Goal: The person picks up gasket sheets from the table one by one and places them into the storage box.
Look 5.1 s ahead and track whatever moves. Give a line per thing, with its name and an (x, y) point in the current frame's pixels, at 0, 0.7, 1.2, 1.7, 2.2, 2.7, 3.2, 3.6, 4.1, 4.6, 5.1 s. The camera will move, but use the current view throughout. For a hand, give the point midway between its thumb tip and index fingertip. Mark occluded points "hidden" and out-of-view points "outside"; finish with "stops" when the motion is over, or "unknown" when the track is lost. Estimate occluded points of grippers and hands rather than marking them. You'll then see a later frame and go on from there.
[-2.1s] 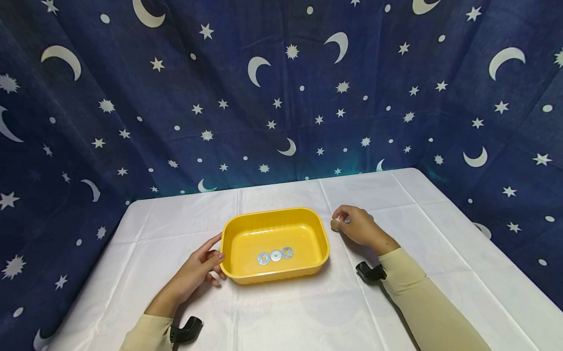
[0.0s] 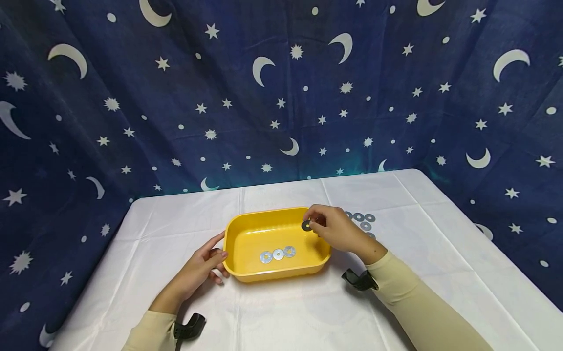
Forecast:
round metal washer gasket: (306, 225) (290, 235) (289, 238) stops
right hand: (309, 225) (291, 234) (289, 238) (287, 238) (288, 238) (289, 238) (285, 231) (294, 229) (319, 224) (341, 214) (360, 217)

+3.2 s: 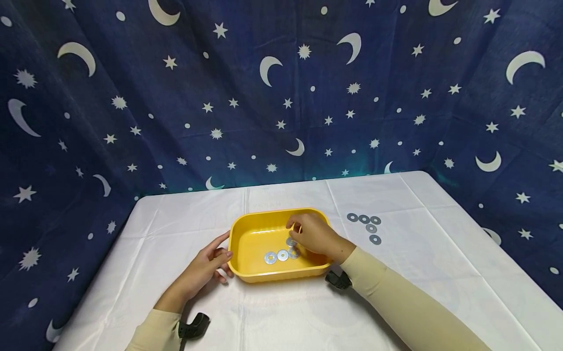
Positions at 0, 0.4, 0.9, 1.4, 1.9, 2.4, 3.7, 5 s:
right hand: (291, 233) (299, 230) (325, 226) (347, 216) (366, 219) (373, 226) (376, 228) (372, 223)

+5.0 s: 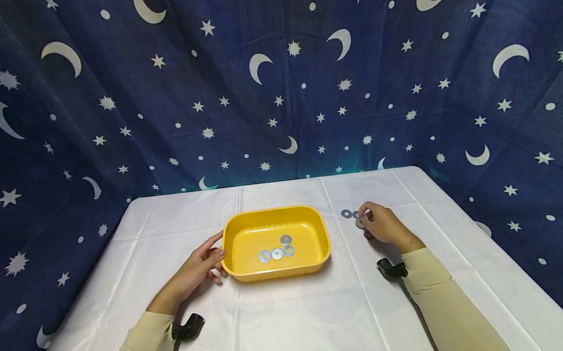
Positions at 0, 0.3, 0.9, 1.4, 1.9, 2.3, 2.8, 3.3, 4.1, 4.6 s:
round metal washer gasket: (361, 222) (357, 221) (349, 217) (345, 217) (338, 220) (327, 226) (308, 224) (289, 219) (264, 228) (256, 233)
right hand: (365, 219) (361, 218) (353, 215) (348, 215) (341, 218) (329, 224) (310, 223) (290, 218) (264, 227) (256, 231)

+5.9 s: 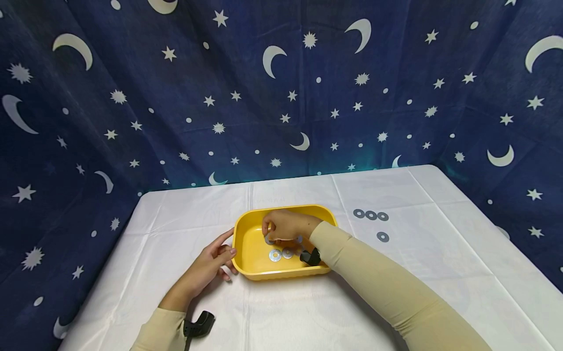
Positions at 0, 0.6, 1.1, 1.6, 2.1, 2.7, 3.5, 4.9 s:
right hand: (267, 239) (268, 235) (282, 222) (313, 214) (340, 212) (364, 212) (378, 219) (386, 239)

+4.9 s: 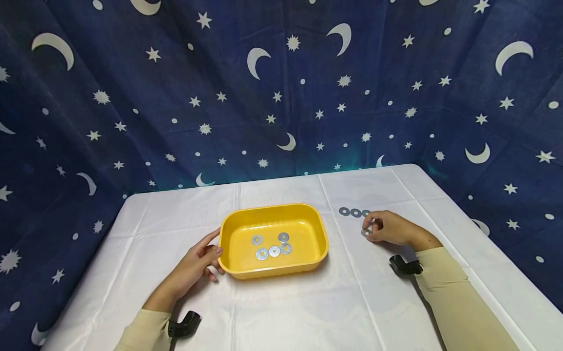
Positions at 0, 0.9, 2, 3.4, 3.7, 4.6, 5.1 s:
round metal washer gasket: (367, 232) (367, 233) (366, 234) (354, 230) (351, 227) (317, 213) (296, 212)
right hand: (370, 235) (370, 236) (369, 236) (357, 230) (354, 227) (321, 213) (298, 211)

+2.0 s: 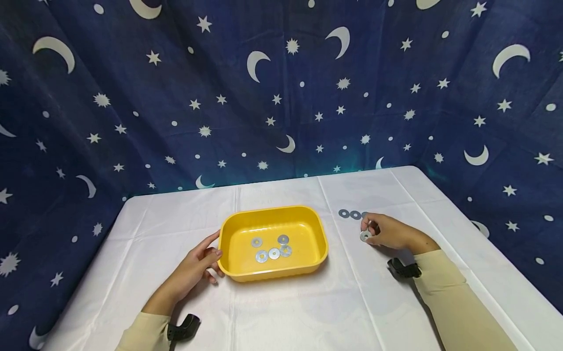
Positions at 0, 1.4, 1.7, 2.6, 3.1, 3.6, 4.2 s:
round metal washer gasket: (366, 236) (353, 231) (350, 229) (316, 215) (296, 213) (279, 219) (266, 226)
right hand: (368, 238) (357, 232) (354, 229) (320, 214) (298, 213) (279, 220) (267, 227)

